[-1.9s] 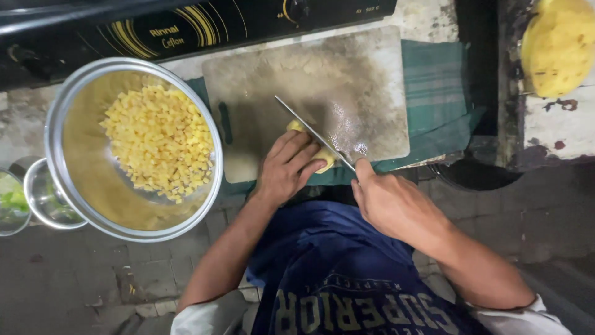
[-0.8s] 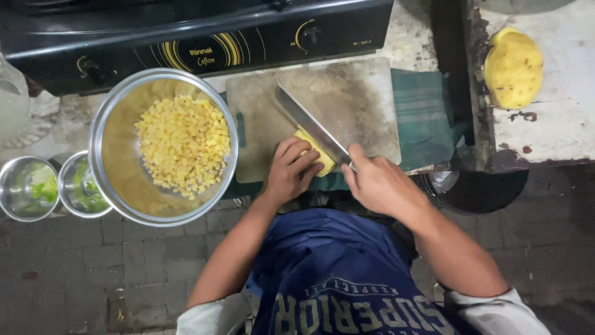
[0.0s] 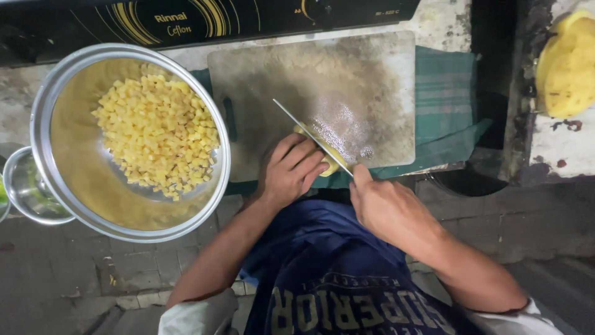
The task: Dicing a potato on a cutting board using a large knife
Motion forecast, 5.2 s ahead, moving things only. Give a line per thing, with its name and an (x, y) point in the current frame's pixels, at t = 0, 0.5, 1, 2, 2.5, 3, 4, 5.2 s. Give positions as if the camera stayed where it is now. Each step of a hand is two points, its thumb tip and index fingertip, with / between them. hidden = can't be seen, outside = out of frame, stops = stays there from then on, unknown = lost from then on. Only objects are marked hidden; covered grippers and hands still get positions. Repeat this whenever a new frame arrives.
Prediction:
large kitchen knife: (324, 148) (321, 138) (339, 156) (322, 148) (329, 149) (325, 159) (324, 152) (338, 143)
stack of peeled potato slices: (318, 154) (319, 159) (321, 168) (319, 159) (320, 169) (321, 170) (317, 162) (316, 175)
left hand: (331, 164)/(327, 154) (327, 167)/(325, 156) (326, 172)/(323, 162) (325, 166)/(323, 157) (323, 171)/(319, 165) (324, 171)/(320, 165) (322, 165)/(318, 160) (332, 188)/(320, 166)
right hand: (354, 190)/(360, 189) (347, 173)/(353, 165) (364, 194)/(372, 186) (348, 185)/(357, 181) (356, 185)/(362, 173) (354, 201)/(362, 192) (352, 195)/(362, 187) (363, 178)/(371, 164)

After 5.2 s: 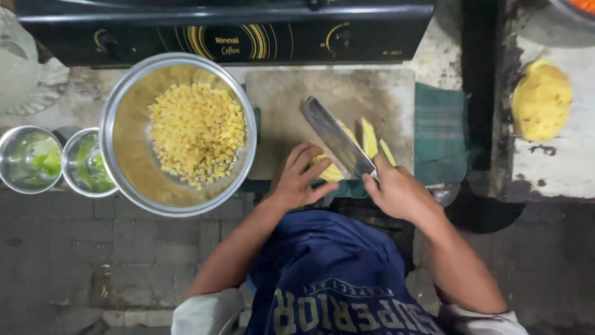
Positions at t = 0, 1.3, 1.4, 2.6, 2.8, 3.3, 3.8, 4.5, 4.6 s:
large kitchen knife: (347, 149) (359, 132) (362, 136) (342, 170) (336, 174) (366, 210) (407, 227) (407, 207) (407, 204)
stack of peeled potato slices: (326, 168) (475, 174) (527, 175) (532, 165) stops
thick bundle of potato strips: (349, 133) hidden hidden (353, 157) stops
small bunch of loose potato strips: (375, 144) (375, 144) (375, 144) (375, 144) (375, 144) (375, 144) (383, 156) (378, 151) (380, 150)
left hand: (339, 184)/(330, 163) (461, 196)/(467, 166) (510, 191)/(513, 167) (337, 155)/(340, 151) (334, 156)/(337, 153) (326, 163)/(355, 138) (373, 145)/(369, 147) (343, 144)/(354, 132) (342, 144)/(349, 136)
right hand: (367, 179)/(374, 171) (386, 178)/(376, 162) (386, 175)/(378, 161) (359, 193)/(362, 181) (352, 201)/(352, 191) (396, 248)/(393, 230) (436, 265)/(432, 251) (428, 250)/(428, 239) (428, 249)/(430, 238)

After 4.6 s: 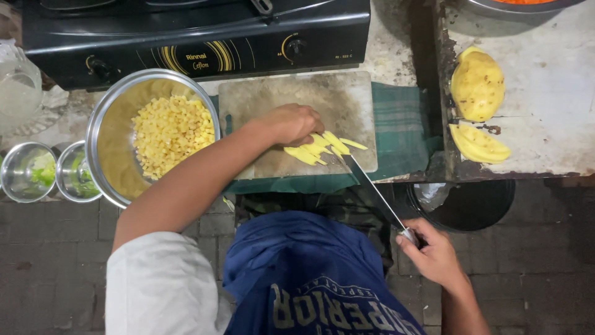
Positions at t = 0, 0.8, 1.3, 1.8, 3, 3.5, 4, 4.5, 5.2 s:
large kitchen knife: (377, 197) (381, 195) (400, 191) (396, 194) (390, 191) (389, 193) (387, 192) (373, 188) (339, 167)
thick bundle of potato strips: (307, 152) (307, 152) (307, 152) (307, 152) (307, 152) (307, 152) (307, 152) (305, 149) (276, 151)
small bunch of loose potato strips: (337, 142) (331, 98) (319, 94) stops
left hand: (310, 143)/(316, 136) (322, 100)/(329, 96) (354, 144)/(354, 150) (327, 128)/(330, 128) (334, 145)/(324, 146) (344, 162)/(339, 159) (332, 107)/(325, 108) (309, 171)/(316, 130) (288, 168)/(258, 140)
right hand: (400, 240)/(401, 229) (401, 237)/(403, 229) (413, 236)/(418, 225) (410, 237)/(415, 227) (405, 233)/(408, 225) (405, 235)/(409, 227) (403, 233)/(407, 226) (392, 229)/(395, 221) (357, 212)/(359, 195)

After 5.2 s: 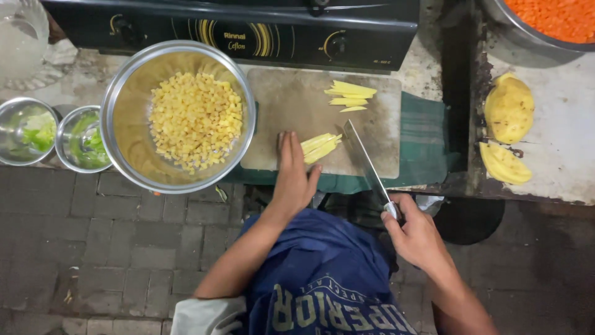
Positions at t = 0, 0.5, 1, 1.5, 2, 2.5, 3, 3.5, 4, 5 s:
large kitchen knife: (370, 171) (361, 171) (360, 158) (346, 151) (335, 136) (329, 120) (331, 125) (331, 129) (325, 116) (327, 126)
left hand: (319, 166)/(295, 134) (319, 161)/(313, 135) (330, 156)/(328, 138) (331, 146)/(329, 138) (331, 146)/(329, 137) (328, 154)/(325, 139) stops
right hand: (385, 217)/(387, 201) (379, 216)/(380, 203) (371, 201)/(376, 183) (362, 187)/(363, 169) (353, 173)/(359, 174) (346, 149)/(353, 149) (350, 159)/(357, 156) (346, 163)/(356, 161) (343, 146)/(348, 145) (342, 161)/(351, 160)

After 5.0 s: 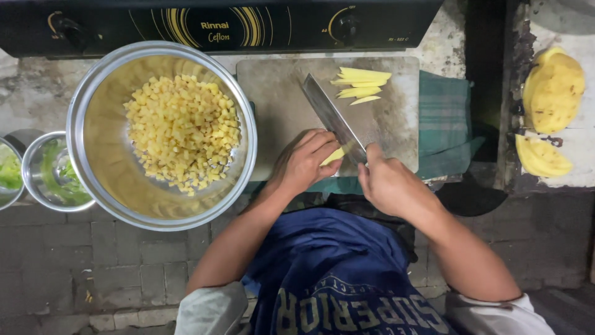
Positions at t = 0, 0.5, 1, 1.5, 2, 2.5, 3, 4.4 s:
large kitchen knife: (340, 128) (332, 117) (339, 134) (337, 133) (332, 127) (335, 131) stops
thick bundle of potato strips: (333, 155) (330, 162) (327, 160) (327, 158) (326, 158) (325, 162) stops
left hand: (344, 159)/(339, 148) (342, 163)/(339, 151) (334, 164)/(330, 155) (333, 161)/(329, 153) (335, 162)/(328, 154) (328, 167)/(327, 157) (331, 164)/(328, 153) (328, 166)/(324, 159)
right hand: (361, 169)/(370, 165) (352, 156)/(359, 151) (363, 173)/(370, 169) (356, 172)/(366, 170) (351, 167)/(360, 164) (357, 166)/(366, 162) (352, 174)/(363, 168) (351, 174)/(362, 168)

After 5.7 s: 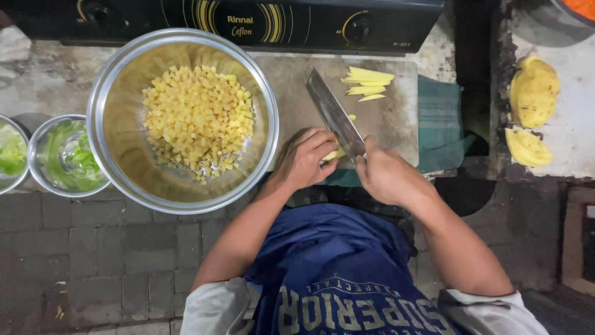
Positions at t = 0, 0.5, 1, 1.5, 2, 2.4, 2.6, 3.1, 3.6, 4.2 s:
large kitchen knife: (341, 124) (338, 122) (339, 114) (339, 123) (335, 121) (334, 115) (339, 122) (338, 122) (330, 110) (332, 125)
right hand: (360, 160)/(366, 157) (356, 161)/(363, 157) (357, 147)/(364, 143) (357, 160)/(366, 156) (352, 160)/(359, 157) (353, 149)/(359, 142) (358, 158)/(364, 154) (354, 162)/(362, 159) (346, 146)/(354, 143) (348, 161)/(359, 158)

